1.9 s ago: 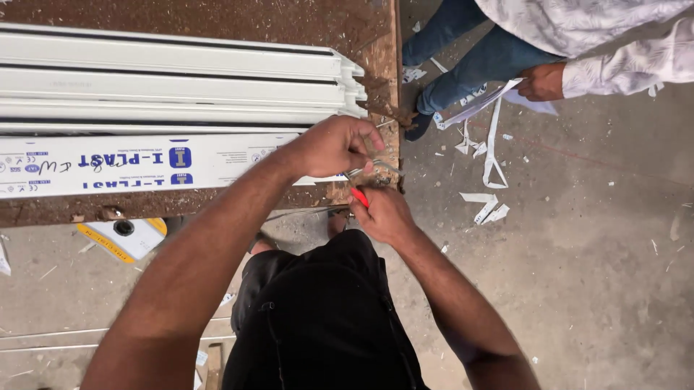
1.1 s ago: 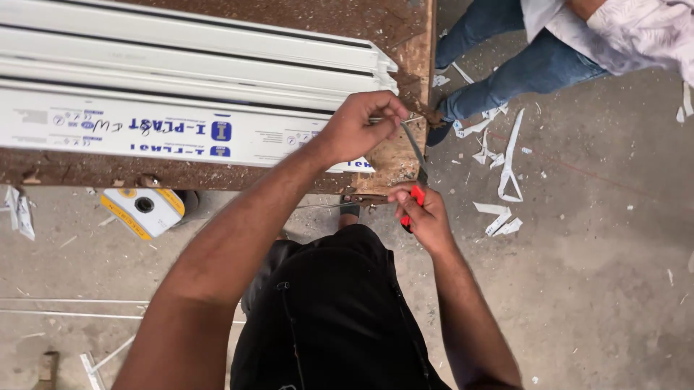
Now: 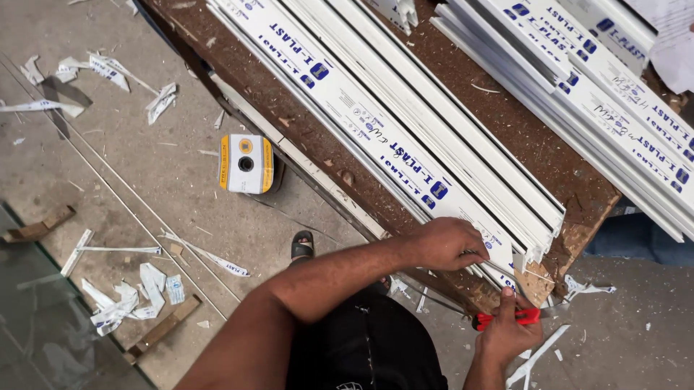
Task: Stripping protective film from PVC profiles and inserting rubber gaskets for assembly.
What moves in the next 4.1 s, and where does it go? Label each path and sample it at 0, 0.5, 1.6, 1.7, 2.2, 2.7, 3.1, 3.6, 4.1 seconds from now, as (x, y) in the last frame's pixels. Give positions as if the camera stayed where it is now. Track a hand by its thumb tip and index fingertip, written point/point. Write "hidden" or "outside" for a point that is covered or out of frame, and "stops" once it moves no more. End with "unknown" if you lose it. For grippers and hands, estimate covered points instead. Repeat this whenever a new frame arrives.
red utility knife: (516, 316) (522, 316) (554, 341) (521, 329) (507, 274) (523, 264) (568, 326) (550, 244) (657, 343)
long white PVC profile: (356, 119) (356, 119) (356, 119) (356, 119) (354, 114) (358, 116) (382, 128) (433, 95) (431, 138)
short white PVC profile: hidden hidden hidden hidden hidden (339, 125) (339, 125) (359, 137) (381, 142)
gray rubber gasket strip: (483, 261) (486, 267) (490, 284) (489, 299) (431, 291) (428, 289) (452, 306) (518, 290) (584, 324)
left hand: (479, 264)/(482, 259) (478, 271)/(479, 266) (494, 298)/(498, 292) (491, 315)/(499, 310) (393, 206)/(390, 181) (384, 179)/(374, 159) (395, 125)/(391, 122) (400, 163)/(378, 125) (418, 208)/(435, 165)
right hand: (508, 291)/(511, 297) (510, 295)/(511, 300) (529, 317)/(548, 310) (504, 318)/(521, 305) (472, 280)/(522, 253) (501, 268)/(519, 255) (541, 304)/(558, 297) (539, 229)/(554, 226) (618, 321)/(638, 324)

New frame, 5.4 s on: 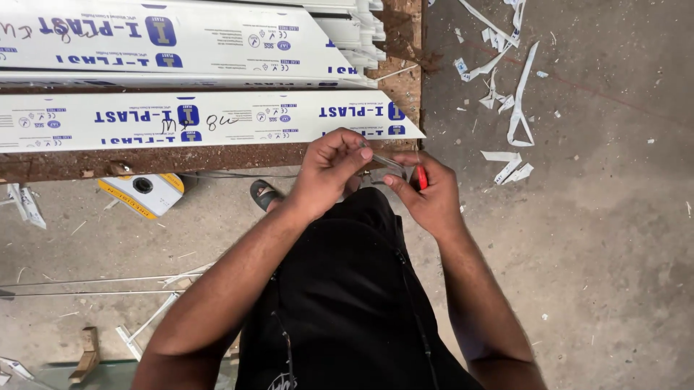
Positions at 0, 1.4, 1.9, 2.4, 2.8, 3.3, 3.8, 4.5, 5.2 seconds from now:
red utility knife: (421, 178) (437, 125) (438, 121) (435, 121) (431, 121) (431, 121) (445, 128) (494, 119) (304, 145)
short white PVC profile: (179, 119) (179, 119) (179, 119) (179, 119) (179, 119) (179, 119) (179, 119) (179, 119) (166, 109)
gray rubber gasket strip: (382, 159) (412, 135) (414, 138) (414, 138) (412, 140) (412, 138) (415, 134) (429, 125) hidden
left hand: (369, 154)/(371, 153) (373, 188)/(381, 153) (375, 185)/(382, 149) (376, 187)/(384, 148) (380, 192)/(393, 147) (380, 189)/(396, 143) (367, 189)/(378, 146) (169, 187)/(122, 136) (259, 171)/(181, 140)
right hand: (382, 181)/(388, 171) (419, 132)/(416, 129) (421, 127)/(416, 125) (415, 132)/(418, 133) (415, 132)/(410, 129) (412, 132)/(409, 129) (421, 145)/(424, 132) (474, 127)/(470, 113) (294, 159)/(272, 110)

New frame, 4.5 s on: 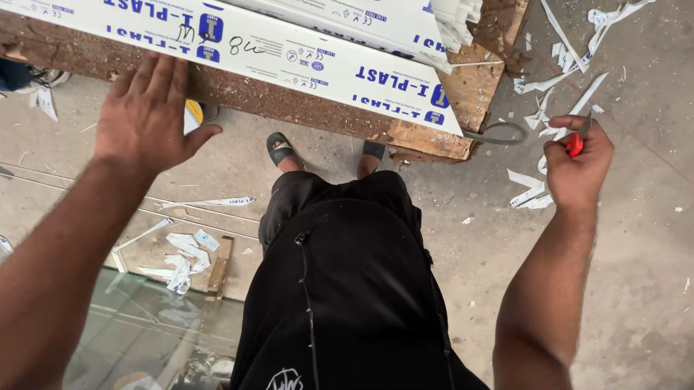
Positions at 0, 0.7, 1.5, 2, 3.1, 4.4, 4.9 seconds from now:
red utility knife: (576, 143) (383, 121) (345, 100) (413, 112) (357, 130) (476, 223) (457, 209)
short white PVC profile: (222, 38) (243, 44) (156, 27) (185, 27) (142, 32) (206, 93) (206, 93)
gray rubber gasket strip: (501, 132) hidden hidden hidden hidden (477, 130) (441, 177)
left hand: (227, 129)/(192, 62) (323, 135)/(253, 82) (177, 110)/(98, 68) (141, 95)/(69, 54) (124, 55)/(42, 28) (450, 194)/(475, 149) (472, 176)/(457, 155)
right hand: (549, 147)/(551, 131) (366, 133)/(364, 75) (349, 121)/(335, 68) (402, 118)/(400, 75) (351, 129)/(347, 94) (460, 225)/(449, 223) (458, 217)/(448, 222)

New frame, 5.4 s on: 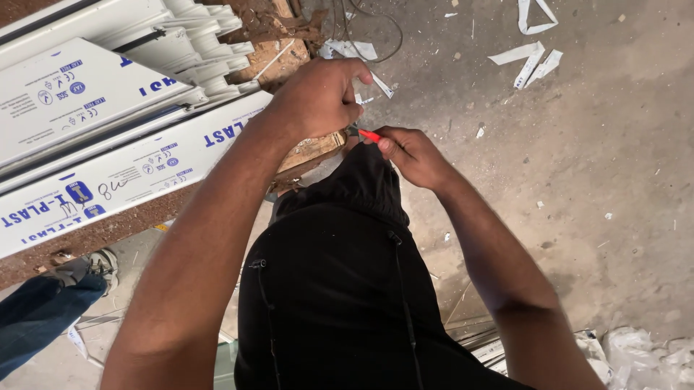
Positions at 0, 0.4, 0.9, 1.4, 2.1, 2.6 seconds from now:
red utility knife: (371, 136) (359, 132) (357, 127) (357, 124) (392, 117) (279, 198)
gray rubber gasket strip: (354, 124) (344, 124) (341, 122) (340, 119) (368, 147) (253, 221)
left hand: (357, 111)/(366, 83) (350, 112)/(362, 80) (350, 111)/(363, 79) (345, 111)/(359, 83) (364, 150)/(371, 140) (253, 239)/(239, 188)
right hand: (378, 141)/(370, 144) (364, 134)/(367, 137) (360, 131)/(367, 132) (357, 134)/(369, 131) (359, 143)/(364, 140) (257, 217)/(259, 211)

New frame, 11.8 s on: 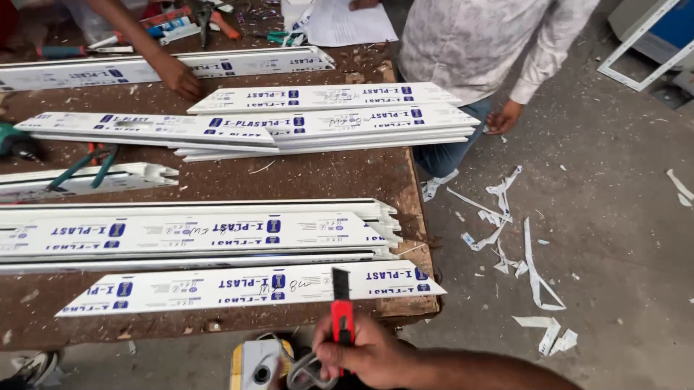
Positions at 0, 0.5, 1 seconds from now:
red utility knife: (343, 320) (512, 282) hidden
gray rubber gasket strip: (306, 370) (360, 338) (333, 341)
left hand: (364, 358)/(369, 367) (217, 357)/(221, 357) (83, 357)/(100, 341)
right hand: (325, 352)/(327, 353) (484, 304)/(476, 298) (598, 260)/(596, 264)

